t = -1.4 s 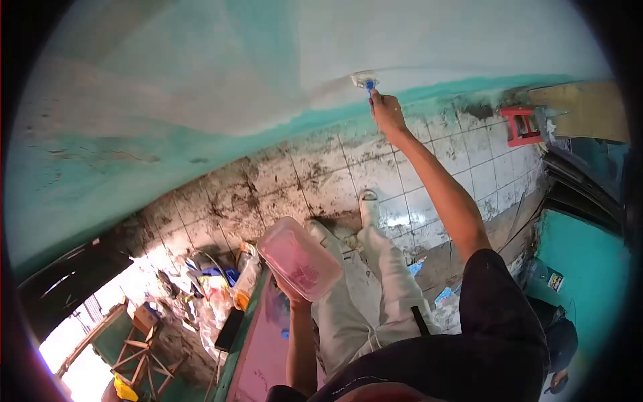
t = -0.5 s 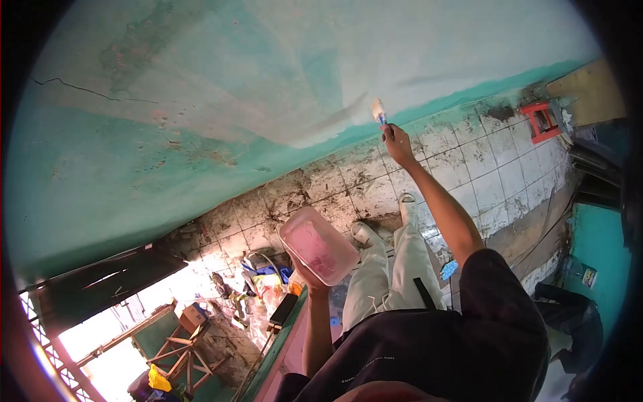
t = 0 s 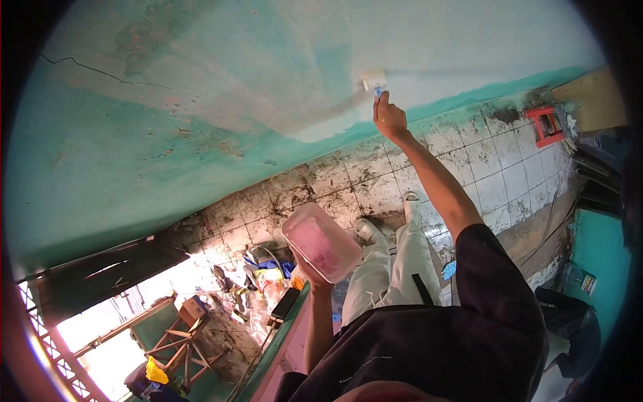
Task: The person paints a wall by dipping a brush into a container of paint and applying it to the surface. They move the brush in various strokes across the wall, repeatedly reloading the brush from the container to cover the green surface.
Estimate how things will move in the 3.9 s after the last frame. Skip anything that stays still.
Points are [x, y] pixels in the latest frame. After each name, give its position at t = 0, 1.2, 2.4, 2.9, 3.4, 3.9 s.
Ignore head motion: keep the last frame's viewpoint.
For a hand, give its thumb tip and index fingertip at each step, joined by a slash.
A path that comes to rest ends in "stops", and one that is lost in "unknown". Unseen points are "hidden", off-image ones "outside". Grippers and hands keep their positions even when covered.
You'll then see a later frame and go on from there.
blue-handled paintbrush: [379, 89] [407, 53] outside [392, 52] [368, 152] [463, 235]
pink plastic paint container: [321, 242] [333, 239] [325, 232] [310, 236] [323, 219] [398, 207]
left hand: [293, 246]/[306, 228] [302, 242]/[319, 224] [289, 236]/[310, 214] [282, 249]/[297, 217] [278, 232]/[301, 201] [351, 220]/[365, 187]
right hand: [375, 101]/[385, 99] [404, 72]/[405, 75] [420, 10]/[418, 39] [387, 51]/[395, 76] [416, 164]/[418, 170] [481, 242]/[484, 231]

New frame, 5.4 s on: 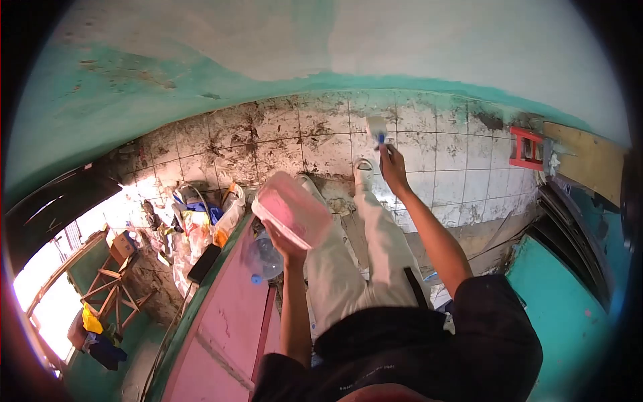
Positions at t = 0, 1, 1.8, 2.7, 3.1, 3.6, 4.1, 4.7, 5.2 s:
blue-handled paintbrush: [381, 139] [344, 95] [342, 83] [372, 74] [356, 81] [366, 61] [373, 71] [353, 78] [351, 76]
pink plastic paint container: [292, 210] [280, 200] [284, 200] [288, 198] [289, 197] [290, 196] [290, 196] hidden hidden
left hand: [268, 222]/[266, 206] [253, 204]/[261, 194] [258, 206]/[266, 195] unknown
right hand: [378, 146]/[375, 151] [343, 97]/[344, 101] [342, 83]/[340, 92] [371, 85]/[369, 90] [358, 80]/[363, 87] [359, 70]/[365, 71] [359, 79]/[362, 84] [344, 85]/[348, 88] [346, 84]/[348, 91]

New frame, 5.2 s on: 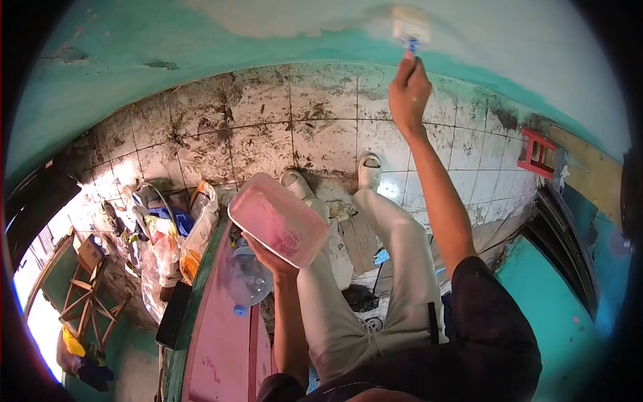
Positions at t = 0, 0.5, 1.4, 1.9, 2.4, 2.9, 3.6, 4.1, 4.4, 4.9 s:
blue-handled paintbrush: [412, 43] [417, 45] hidden hidden [478, 22] [462, 21] [479, 19] hidden hidden hidden
pink plastic paint container: hidden [275, 211] [246, 256] [243, 308] [274, 329] [265, 351] [264, 353] [253, 396] outside outside
right hand: [405, 53]/[400, 65] [420, 55]/[416, 70] unknown

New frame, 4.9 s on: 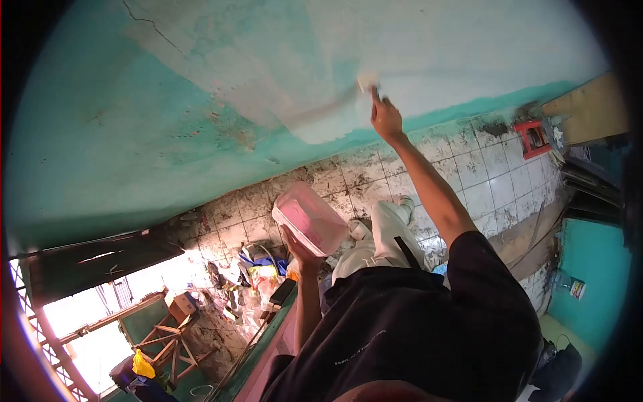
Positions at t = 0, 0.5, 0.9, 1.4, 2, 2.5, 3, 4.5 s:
blue-handled paintbrush: [373, 89] [390, 46] [426, 183] [473, 176] [498, 170] [490, 174] [501, 174] [373, 161]
pink plastic paint container: [310, 219] [308, 215] [352, 181] [426, 173] [458, 177] [462, 179] [467, 181] [361, 241]
left hand: [280, 227]/[293, 210] [277, 227]/[288, 204] [315, 188]/[330, 166] [398, 174]/[405, 156] [442, 174]/[444, 159] [447, 175]/[447, 163] [453, 177]/[458, 163] [341, 247]/[348, 240]
right hand: [378, 105]/[373, 89] [393, 68]/[390, 46] [442, 188]/[427, 171] [488, 183]/[478, 174] [508, 176]/[503, 171] [500, 177]/[492, 172] [512, 180]/[505, 172] [375, 165]/[376, 168]

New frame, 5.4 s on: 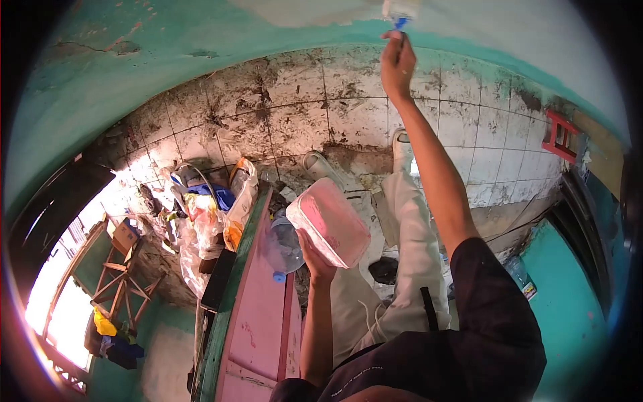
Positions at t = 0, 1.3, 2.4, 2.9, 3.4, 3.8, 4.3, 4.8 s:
blue-handled paintbrush: [400, 21] [378, 45] [380, 48] [396, 26] outside [423, 38] [416, 16] [486, 7]
pink plastic paint container: [329, 223] [320, 221] [310, 229] [319, 229] [286, 236] [292, 242] [306, 242] [320, 230]
left hand: [295, 232]/[304, 218] [294, 235]/[295, 221] [276, 241]/[286, 223] [285, 237]/[300, 217] [249, 249]/[265, 219] [254, 254]/[271, 227] [271, 255]/[278, 235] [284, 243]/[297, 220]
right hand: [395, 34]/[382, 40] [378, 49]/[374, 63] [380, 51]/[377, 69] [393, 31]/[388, 51] outside/[469, 7] [425, 52]/[412, 62] [406, 26]/[417, 28] [466, 19]/[465, 32]

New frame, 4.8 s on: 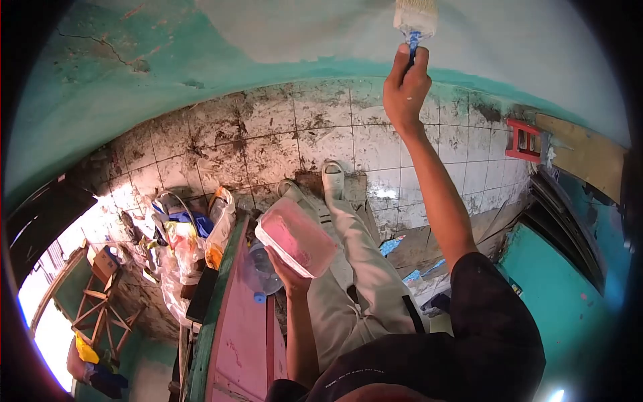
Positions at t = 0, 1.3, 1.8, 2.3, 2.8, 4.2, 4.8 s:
blue-handled paintbrush: [414, 37] [347, 70] hidden [413, 32] outside hidden hidden
pink plastic paint container: [296, 237] [271, 233] [255, 249] [244, 258] [230, 280] [160, 210] [162, 193]
left hand: [265, 248]/[275, 230] [240, 245]/[252, 228] [210, 263]/[228, 229] [199, 275]/[216, 242] [184, 303]/[203, 259] [77, 256]/[120, 168] [68, 244]/[117, 144]
right hand: [398, 50]/[399, 60] [343, 75]/[348, 84] [537, 3]/[519, 20] [407, 41]/[406, 57] [493, 2]/[490, 9] unknown

